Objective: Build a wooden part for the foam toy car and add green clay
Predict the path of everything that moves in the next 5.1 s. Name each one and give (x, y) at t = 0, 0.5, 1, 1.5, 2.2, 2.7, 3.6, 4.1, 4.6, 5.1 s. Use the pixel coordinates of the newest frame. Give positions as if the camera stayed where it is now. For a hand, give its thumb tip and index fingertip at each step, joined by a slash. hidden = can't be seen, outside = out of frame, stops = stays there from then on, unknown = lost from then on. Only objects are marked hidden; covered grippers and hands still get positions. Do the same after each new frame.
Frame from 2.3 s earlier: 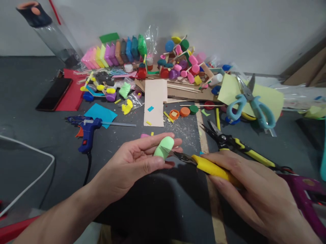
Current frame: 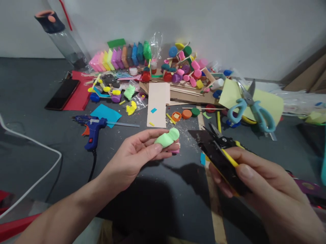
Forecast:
yellow utility knife: (222, 159) (206, 166) (202, 166) (199, 164) (196, 162) (199, 164) (210, 146) stops
light green clay piece: (168, 138) (169, 139) (167, 137) (167, 138) (166, 137) (165, 136) (184, 170) (186, 177) (177, 162) (184, 170)
light green clay piece: hidden hidden hidden hidden hidden hidden hidden hidden (212, 159) (198, 172)
left hand: (168, 142)/(172, 133) (168, 147)/(174, 129) (166, 144)/(170, 126) (166, 147)/(171, 127) (169, 145)/(170, 130) (165, 136)/(165, 130) (182, 164)/(187, 163) (185, 169)/(187, 166) (179, 155)/(175, 158) (189, 171)/(181, 167)
right hand: (226, 162)/(213, 169) (208, 171)/(199, 160) (203, 173)/(195, 161) (201, 171)/(193, 160) (197, 166)/(188, 159) (204, 169)/(192, 161) (191, 180)/(188, 154) (190, 181)/(184, 170) (207, 163)/(201, 154) (179, 174)/(180, 172)

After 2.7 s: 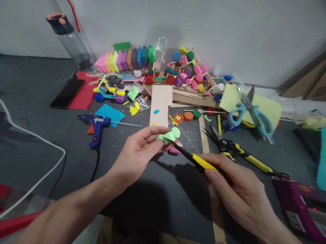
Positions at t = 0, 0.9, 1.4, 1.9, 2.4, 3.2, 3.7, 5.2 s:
yellow utility knife: (202, 163) (226, 167) stops
light green clay piece: (169, 136) (188, 169) (189, 175) (180, 162) (187, 169) (183, 170) (181, 153) (178, 160)
light green clay piece: hidden hidden hidden (213, 159) (201, 171) (202, 182) (218, 176) hidden
light green clay scrap: hidden hidden hidden hidden hidden hidden (206, 173) (193, 182)
left hand: (169, 136)/(169, 131) (186, 162)/(190, 162) (188, 168)/(190, 165) (183, 155)/(178, 158) (192, 170)/(184, 167) (190, 168)/(183, 164) (186, 154)/(183, 150) (180, 155)/(179, 156)
right hand: (206, 169)/(194, 161) (194, 179)/(191, 154) (193, 179)/(187, 169) (209, 163)/(203, 155) (182, 173)/(183, 171) (185, 177)/(185, 178) (201, 173)/(199, 170) (192, 178)/(184, 169)

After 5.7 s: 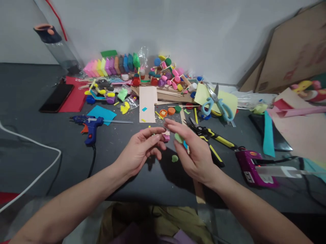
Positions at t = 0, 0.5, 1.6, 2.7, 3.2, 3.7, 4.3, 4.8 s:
blue hot glue gun: (91, 126) (91, 126) (91, 126) (73, 124) (51, 109) outside outside outside
blue paper sheet: (102, 114) (102, 114) (102, 114) (102, 114) (102, 114) (94, 110) (69, 120) (44, 130)
light green clay piece: (178, 138) hidden hidden (186, 92) hidden hidden hidden hidden
left hand: (166, 135)/(167, 132) (156, 99)/(165, 85) unknown
right hand: (174, 142)/(162, 128) (145, 124)/(141, 87) (164, 110)/(157, 70) (186, 84)/(188, 74) (137, 115)/(134, 118) (111, 123)/(108, 117) unknown

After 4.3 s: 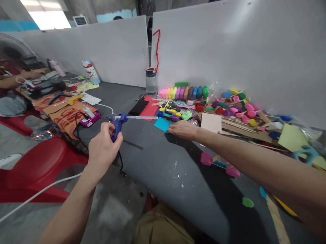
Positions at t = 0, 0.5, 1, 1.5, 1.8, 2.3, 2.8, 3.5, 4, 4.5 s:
blue hot glue gun: (118, 123) (119, 123) (139, 130) (142, 129) (143, 132) stops
blue paper sheet: (149, 127) (136, 130) (139, 133) stops
light green clay piece: hidden hidden hidden hidden hidden (267, 185) (272, 192) (273, 192) (268, 204) hidden
light green clay piece: hidden hidden hidden hidden hidden hidden (292, 211) (285, 211) hidden hidden
left hand: (119, 132)/(113, 129) (119, 132)/(114, 129) (138, 138)/(136, 135) (145, 137)/(141, 134) (187, 138)/(187, 139) (263, 169)/(273, 161) (284, 189)/(275, 173) (280, 193)/(272, 175) (270, 173)/(282, 168) (308, 152)/(321, 143)

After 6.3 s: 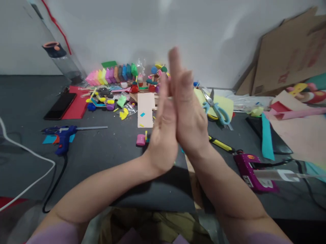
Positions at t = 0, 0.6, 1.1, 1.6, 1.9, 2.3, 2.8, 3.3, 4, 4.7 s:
light green clay piece: hidden (167, 104) (151, 106) (161, 107) (167, 108) (166, 107) (166, 107) (154, 110) (159, 137) (162, 158)
light green clay piece: hidden hidden hidden (174, 129) (170, 132) (169, 132) (169, 132) (171, 136) (175, 141) (159, 162)
left hand: (156, 79)/(163, 54) (154, 85)/(160, 64) unknown
right hand: (171, 81)/(164, 60) (167, 84)/(162, 65) (159, 88)/(152, 67) (167, 85)/(160, 69) (168, 86)/(164, 71) (157, 88)/(152, 70) unknown

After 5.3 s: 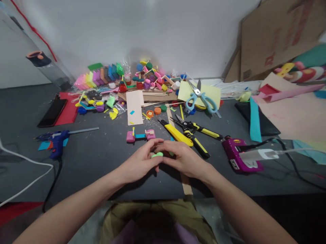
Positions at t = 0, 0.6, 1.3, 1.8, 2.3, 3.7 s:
light green clay piece: (159, 155) (160, 154) (160, 153) (160, 152) (153, 147) (159, 153)
light green clay piece: (154, 157) (156, 161) (158, 166) stops
light green clay scrap: (172, 154) (159, 153) hidden hidden hidden hidden
left hand: (167, 156)/(166, 145) (149, 144)/(150, 146) (164, 170)/(157, 165) (173, 173)/(158, 161) (156, 150)/(151, 158) (150, 151)/(151, 154)
right hand: (157, 158)/(155, 155) (159, 156)/(154, 151) (171, 135)/(166, 137) (171, 140)/(166, 140) (173, 136)/(167, 136) (161, 153)/(156, 149)

